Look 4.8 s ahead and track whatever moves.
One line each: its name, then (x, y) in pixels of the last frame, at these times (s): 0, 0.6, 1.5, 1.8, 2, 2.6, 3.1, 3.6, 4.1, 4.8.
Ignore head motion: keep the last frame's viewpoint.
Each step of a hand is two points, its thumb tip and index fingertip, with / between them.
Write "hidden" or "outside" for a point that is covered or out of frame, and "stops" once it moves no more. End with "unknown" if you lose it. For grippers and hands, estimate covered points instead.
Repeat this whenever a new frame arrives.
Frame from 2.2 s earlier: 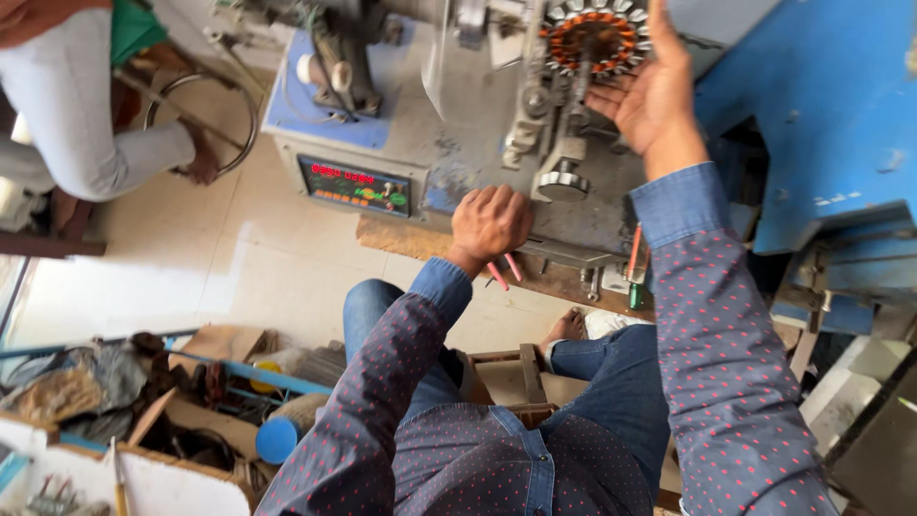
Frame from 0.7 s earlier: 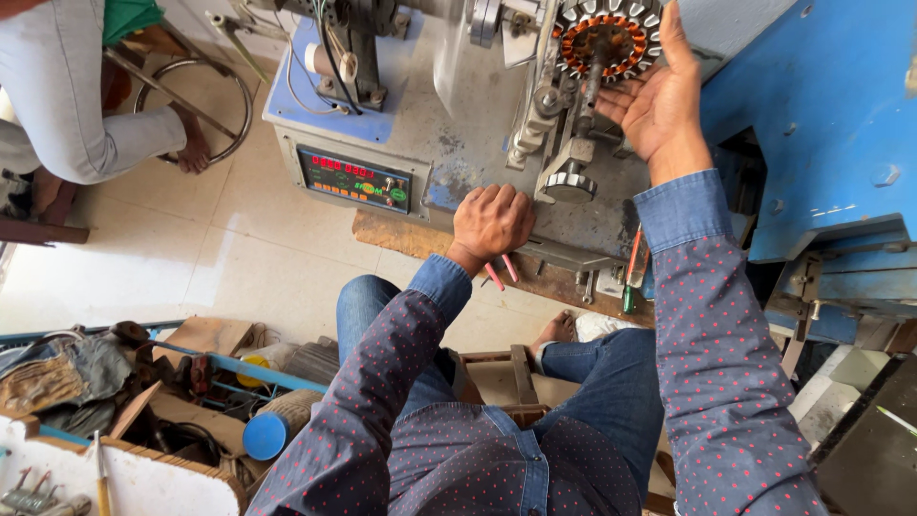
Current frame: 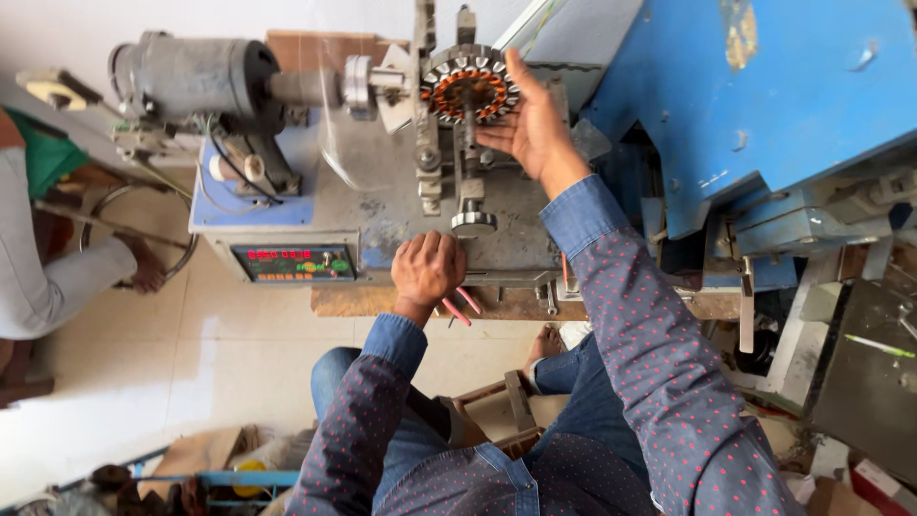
left hand: (456, 242)/(447, 254) (455, 240)/(446, 253) (457, 240)/(448, 253) (460, 241)/(452, 251) (463, 237)/(456, 245) (411, 206)/(400, 209) (375, 177)/(361, 164) outside/(354, 18) (409, 159)/(403, 143) (409, 178)/(419, 137)
right hand: (519, 58)/(484, 86) (518, 59)/(496, 75) (520, 59)/(491, 77) (525, 56)/(486, 83) (528, 50)/(488, 81) (536, 141)/(518, 159) (508, 185)/(496, 196) (522, 190)/(505, 191) (497, 143)/(491, 132) (458, 142)/(450, 131)

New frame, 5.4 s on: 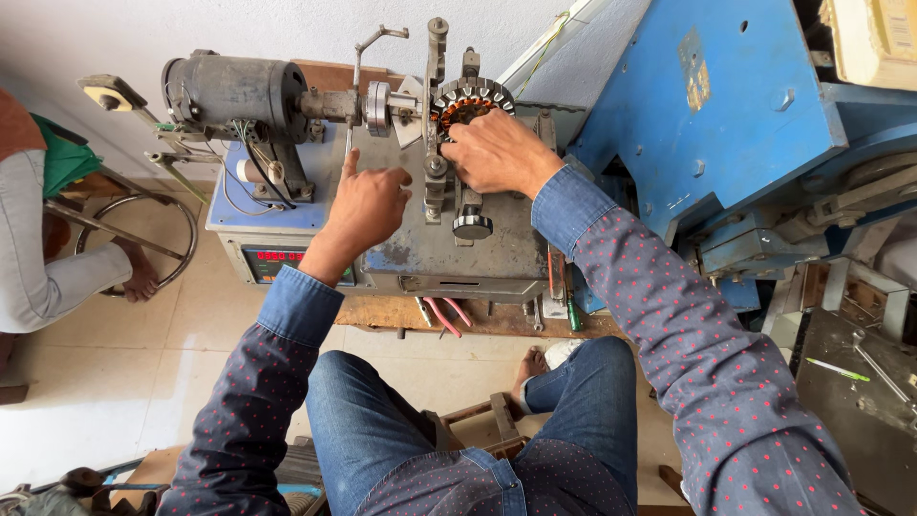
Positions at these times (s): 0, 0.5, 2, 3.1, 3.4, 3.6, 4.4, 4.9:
long flat metal lever: (547, 138) (547, 138) (551, 194) stops
left hand: (408, 194)/(409, 180) (403, 161)/(402, 135) (438, 150)/(451, 65) (443, 154)/(491, 78) (447, 155)/(488, 78) (446, 155)/(482, 78) (444, 155)/(478, 72) (441, 155)/(472, 68)
right hand: (461, 163)/(469, 159) (465, 165)/(463, 153) (534, 263)/(569, 243) (559, 284)/(552, 274) (559, 284)/(552, 272) (560, 284)/(553, 276) (558, 283)/(555, 281) (561, 282)/(554, 268)

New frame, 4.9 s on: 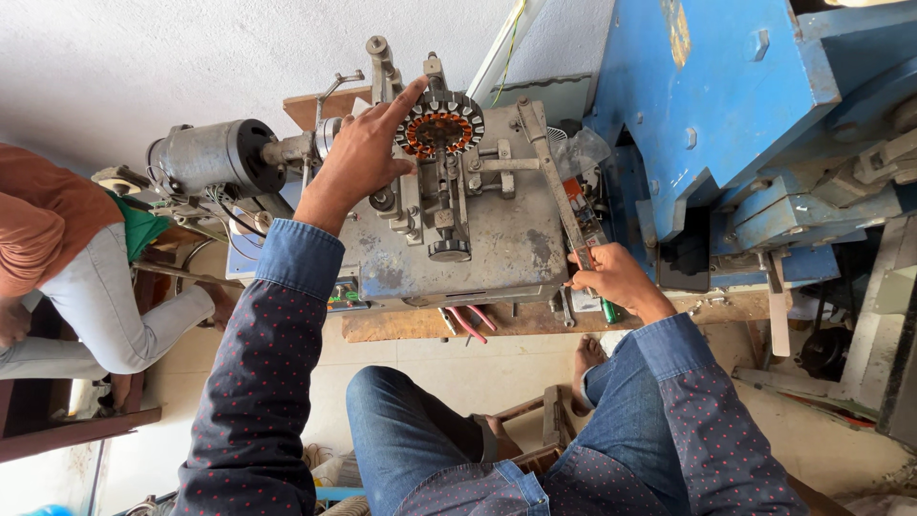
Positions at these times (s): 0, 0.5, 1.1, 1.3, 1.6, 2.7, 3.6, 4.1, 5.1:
left hand: (413, 170)/(418, 78) (413, 170)/(415, 79) (413, 168)/(363, 66) (413, 166)/(359, 70) (411, 166)/(357, 72) (420, 168)/(357, 79) (422, 165)/(359, 78) (422, 168)/(360, 73) (334, 199)/(277, 187)
right hand: (576, 276)/(570, 259) (567, 280)/(571, 279) (566, 280)/(574, 280) (563, 280)/(570, 278) (554, 281)/(563, 272) (435, 141)/(434, 91) (427, 153)/(431, 94) (483, 226)/(483, 196) (481, 225)/(479, 213)

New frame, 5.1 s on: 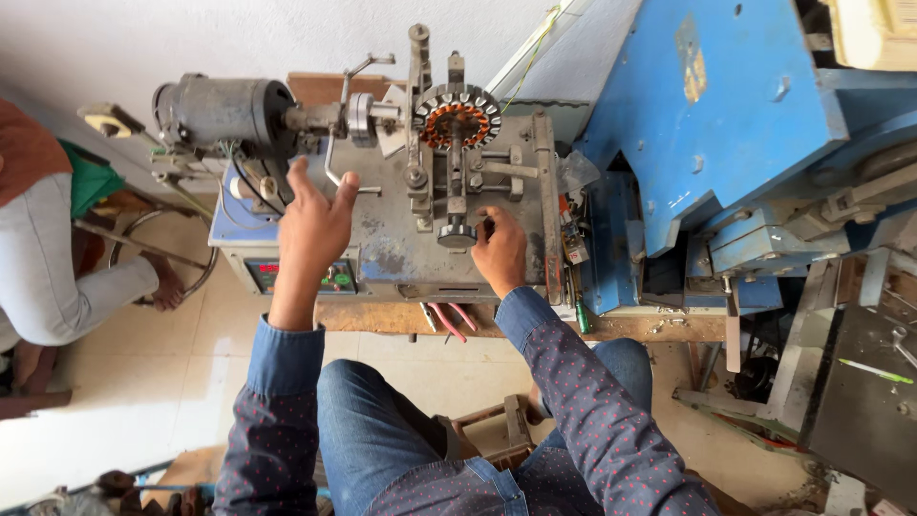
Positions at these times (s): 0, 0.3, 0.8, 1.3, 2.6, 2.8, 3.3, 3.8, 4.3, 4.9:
bent metal winding arm: (341, 118) (341, 118) (341, 118) (341, 118) (333, 118) (335, 117) (340, 115) (340, 138) (341, 122) (340, 123)
left hand: (352, 175)/(292, 154) (355, 176)/(301, 160) (339, 201)/(289, 183) (342, 197)/(302, 180) (305, 130)/(277, 96) (303, 145)/(297, 124) (306, 116)/(312, 107) (299, 123)/(305, 138) (375, 175)/(333, 139) (351, 207)/(321, 180)
right hand: (482, 224)/(483, 212) (484, 218)/(486, 209) (523, 131)/(447, 145) (513, 115)/(441, 128) (506, 123)/(433, 123) (506, 123)/(432, 125) (506, 125)/(431, 127) (513, 124)/(442, 132) (516, 120)/(443, 131) (509, 124)/(438, 126)

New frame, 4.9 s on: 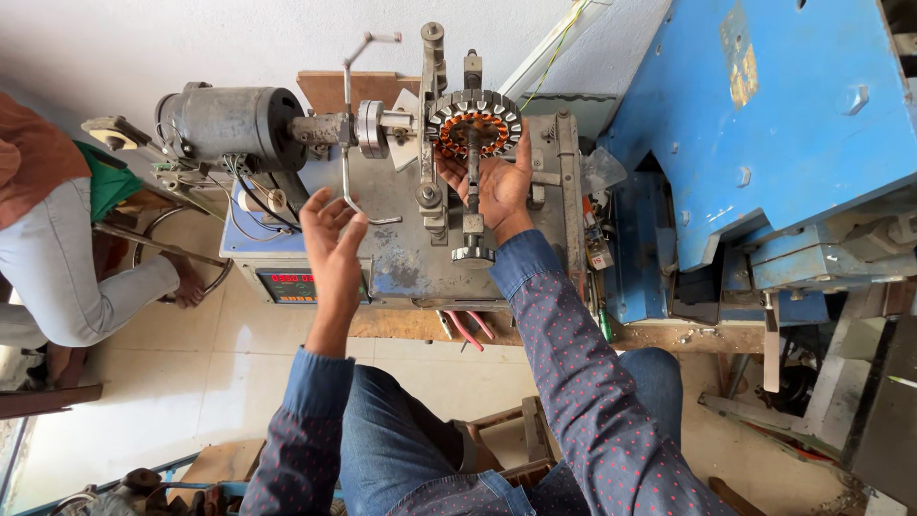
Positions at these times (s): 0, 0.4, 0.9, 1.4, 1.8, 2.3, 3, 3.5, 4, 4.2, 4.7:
left hand: (360, 219)/(328, 190) (327, 173)/(299, 143) (335, 151)/(318, 124) (373, 177)/(342, 144) (374, 193)/(339, 163) (371, 328)/(343, 306) (394, 324)/(347, 294) (399, 311)/(392, 306) (433, 261)/(424, 280) stops

